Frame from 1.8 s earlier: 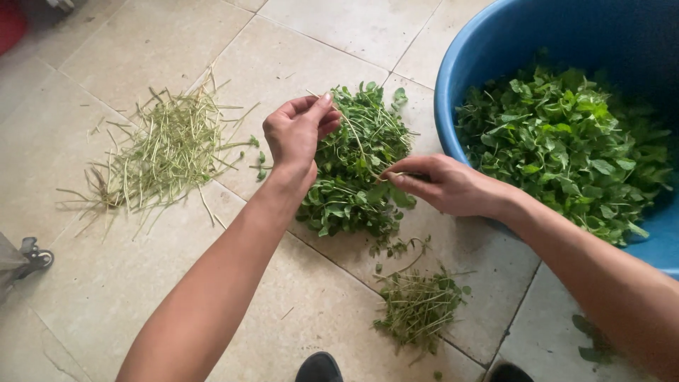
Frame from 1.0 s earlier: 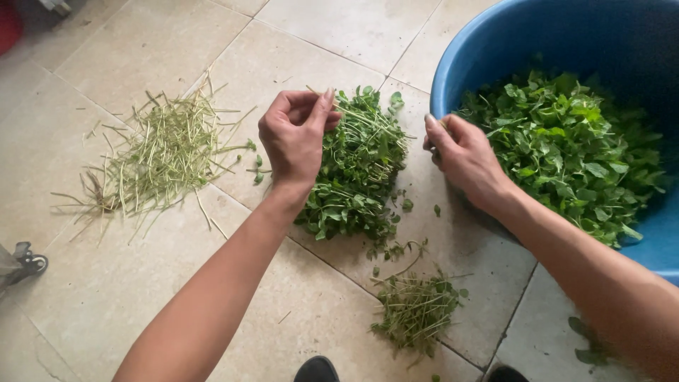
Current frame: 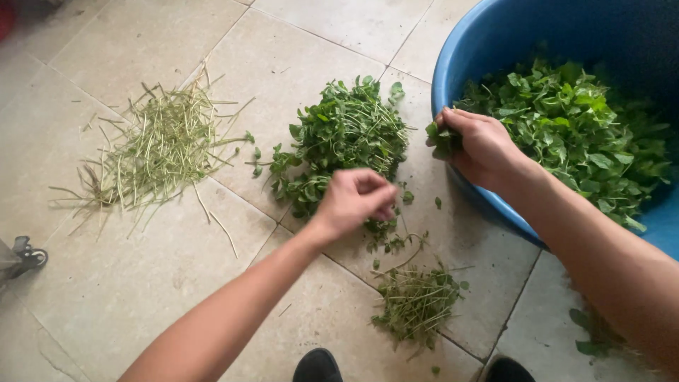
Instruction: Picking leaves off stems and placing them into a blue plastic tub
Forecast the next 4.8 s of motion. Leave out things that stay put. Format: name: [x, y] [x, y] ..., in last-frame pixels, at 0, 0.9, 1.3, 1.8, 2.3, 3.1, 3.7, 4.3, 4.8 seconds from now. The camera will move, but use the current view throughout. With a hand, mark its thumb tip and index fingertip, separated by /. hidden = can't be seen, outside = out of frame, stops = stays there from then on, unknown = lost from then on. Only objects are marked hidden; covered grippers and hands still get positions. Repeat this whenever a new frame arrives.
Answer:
handful of picked green leaves: [443, 140] [432, 155] [412, 137] [414, 134] [419, 124] [430, 123] [414, 154] [431, 122] [417, 141]
long leafy herb sprig: hidden [324, 113] [363, 124] [385, 151] [371, 146] [376, 138] [374, 139] [377, 122] [379, 121]
left hand: [393, 190]/[392, 191] [326, 99]/[324, 94] [367, 96]/[361, 90] [378, 98]/[368, 98] [384, 102]/[371, 98] [361, 90]/[350, 91] [350, 80]/[341, 87] [380, 120]/[368, 110] [379, 120]/[373, 115]
right hand: [445, 107]/[439, 122] [410, 141]/[402, 150] [373, 136]/[372, 125] [383, 133]/[376, 132] [404, 116]/[396, 125] [408, 117]/[396, 102] [389, 161]/[383, 154] [411, 116]/[403, 121] [395, 144]/[390, 141]

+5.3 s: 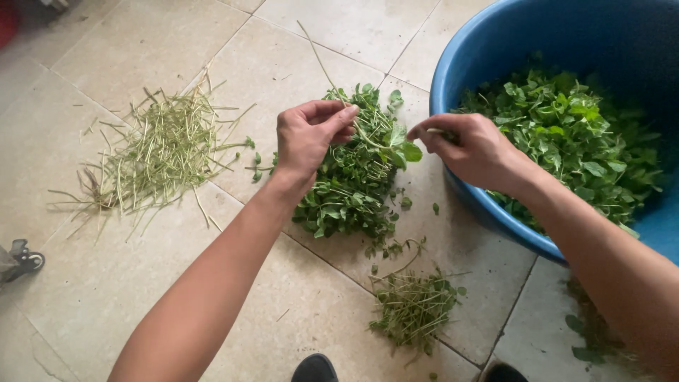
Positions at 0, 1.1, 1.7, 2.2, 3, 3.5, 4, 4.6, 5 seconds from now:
handful of picked green leaves: [446, 138] [433, 148] [424, 148] [446, 122] [440, 140] [451, 149] [456, 162] [442, 164] [444, 166]
leafy herb sprig: hidden hidden hidden hidden hidden [350, 197] [348, 175] [371, 176] [363, 168]
left hand: [354, 107]/[346, 106] [347, 107]/[341, 106] [343, 106]/[334, 109] [354, 105]/[344, 112] [400, 194]/[399, 187] [333, 199]/[339, 205] [342, 167]/[344, 163] [378, 169]/[378, 161] [357, 154]/[361, 150]
right hand: [425, 143]/[419, 140] [415, 153]/[403, 143] [404, 151]/[402, 153] [447, 113]/[441, 120] [438, 111]/[432, 127] [445, 108]/[438, 123] [426, 130]/[426, 140] [423, 115]/[412, 119] [412, 147]/[411, 156]

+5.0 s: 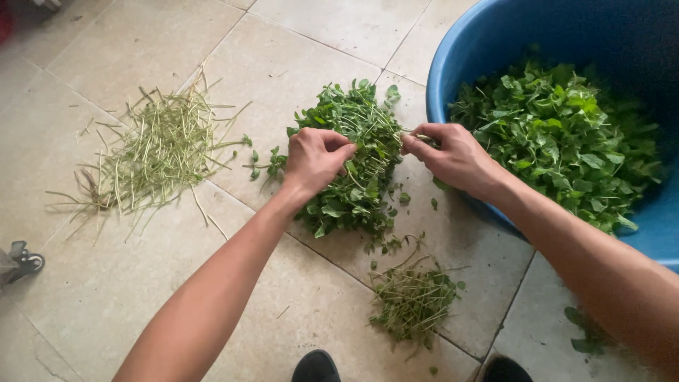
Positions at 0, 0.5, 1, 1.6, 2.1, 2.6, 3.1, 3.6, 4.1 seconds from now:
handful of picked green leaves: [436, 161] [424, 167] [437, 145] [417, 176] [427, 156] [409, 156] [434, 149] [429, 160] [432, 169]
leafy herb sprig: [355, 164] [383, 169] [355, 169] [370, 148] [368, 141] [376, 141] [405, 274] hidden hidden
leafy herb sprig: hidden hidden hidden hidden hidden hidden hidden [353, 198] [332, 137]
left hand: [350, 150]/[353, 147] [377, 166]/[386, 159] [336, 149]/[341, 149] [355, 126]/[347, 129] [356, 124]/[347, 125] [371, 127]/[364, 129] [398, 276]/[403, 263] [345, 201]/[353, 204] [330, 121]/[328, 114]
right hand: [404, 143]/[403, 152] [380, 155]/[380, 150] [412, 131]/[405, 141] [388, 170]/[384, 166] [399, 137]/[397, 143] [386, 152]/[385, 141] [424, 112]/[417, 127] [416, 121]/[411, 136] [410, 139]/[403, 146]

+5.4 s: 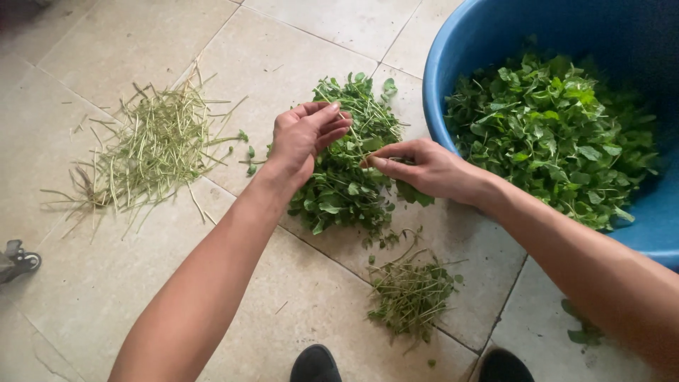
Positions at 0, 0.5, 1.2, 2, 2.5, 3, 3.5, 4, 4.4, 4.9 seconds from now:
handful of picked green leaves: [412, 183] [422, 155] [411, 142] [441, 142] [446, 146] [418, 151] [419, 154] [412, 154] [435, 154] [420, 162]
leafy herb sprig: [358, 143] [377, 119] [367, 116] hidden hidden hidden hidden hidden hidden hidden
leafy herb sprig: hidden hidden hidden [386, 195] [358, 135] [384, 151] [377, 152] [383, 155] [360, 130] [357, 117]
left hand: [337, 102]/[332, 107] [352, 98]/[347, 101] [354, 105]/[350, 107] [384, 202]/[381, 201] [356, 110]/[360, 108] [366, 96]/[355, 97] [380, 108]/[370, 106] [375, 106]/[366, 108] [321, 84]/[314, 93] [309, 72]/[301, 84]
right hand: [372, 168]/[367, 169] [401, 128]/[401, 128] [383, 134]/[378, 126] [417, 111]/[418, 122] [408, 126]/[409, 123] [380, 129]/[377, 122] [389, 123]/[387, 137] [385, 135]/[382, 140] [407, 127]/[402, 133] [396, 144]/[390, 152]

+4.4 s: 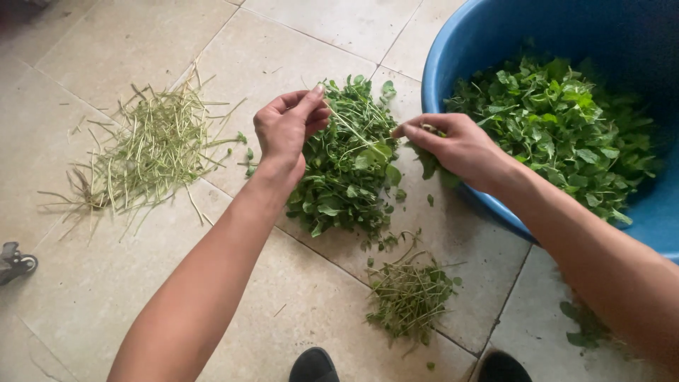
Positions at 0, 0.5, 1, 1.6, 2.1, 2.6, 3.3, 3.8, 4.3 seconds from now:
handful of picked green leaves: [432, 158] [417, 166] [419, 141] [433, 139] [438, 148] [438, 156] [428, 151] [426, 153] [442, 156]
leafy herb sprig: [358, 134] [355, 121] [350, 108] [399, 197] hidden hidden hidden hidden hidden
leafy herb sprig: hidden hidden hidden hidden [361, 145] [367, 156] [389, 156] [389, 159] [362, 147]
left hand: [320, 88]/[312, 97] [307, 76]/[299, 88] [328, 78]/[318, 87] [408, 184]/[406, 178] [354, 153]/[352, 151] [366, 147]/[368, 142] [384, 149]/[390, 141] [385, 152]/[390, 146] [355, 137]/[351, 134]
right hand: [404, 131]/[400, 137] [394, 148]/[387, 155] [389, 129]/[382, 118] [417, 111]/[413, 117] [422, 121]/[416, 128] [405, 133]/[406, 137] [401, 142]/[399, 135] [397, 148]/[403, 149] [409, 130]/[402, 140]

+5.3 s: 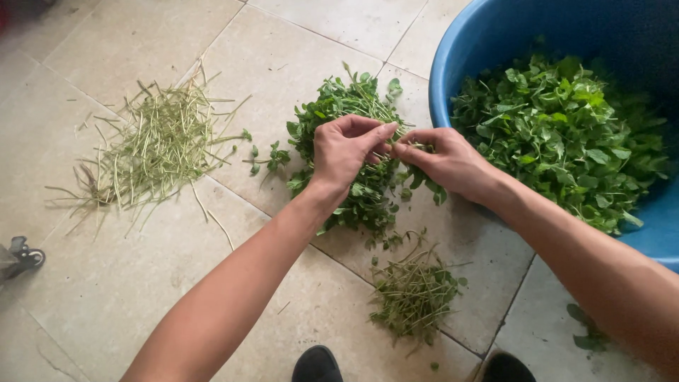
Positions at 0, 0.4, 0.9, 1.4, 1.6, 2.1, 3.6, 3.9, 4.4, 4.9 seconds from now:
handful of picked green leaves: [423, 170] [447, 139] [445, 147] [439, 153] [434, 149] [429, 145] [419, 152] [419, 143] [449, 134] [422, 152]
leafy herb sprig: [382, 125] [400, 256] hidden hidden hidden hidden hidden hidden hidden hidden
leafy herb sprig: hidden hidden [354, 184] [351, 144] [355, 130] [382, 152] [387, 143] [393, 145] [350, 126] [364, 123]
left hand: [392, 127]/[380, 127] [401, 259]/[401, 253] [339, 193]/[343, 195] [346, 131]/[353, 128] [354, 116]/[355, 109] [388, 149]/[389, 141] [378, 112]/[376, 97] [381, 112]/[382, 98] [334, 100]/[330, 96] [335, 98]/[330, 99]
right hand: [395, 153]/[391, 155] [441, 108]/[436, 116] [426, 118]/[425, 129] [417, 128]/[419, 141] [408, 125]/[410, 134] [396, 132]/[397, 128] [384, 125]/[378, 129] [385, 130]/[382, 133] [415, 103]/[414, 112] [397, 146]/[395, 141]

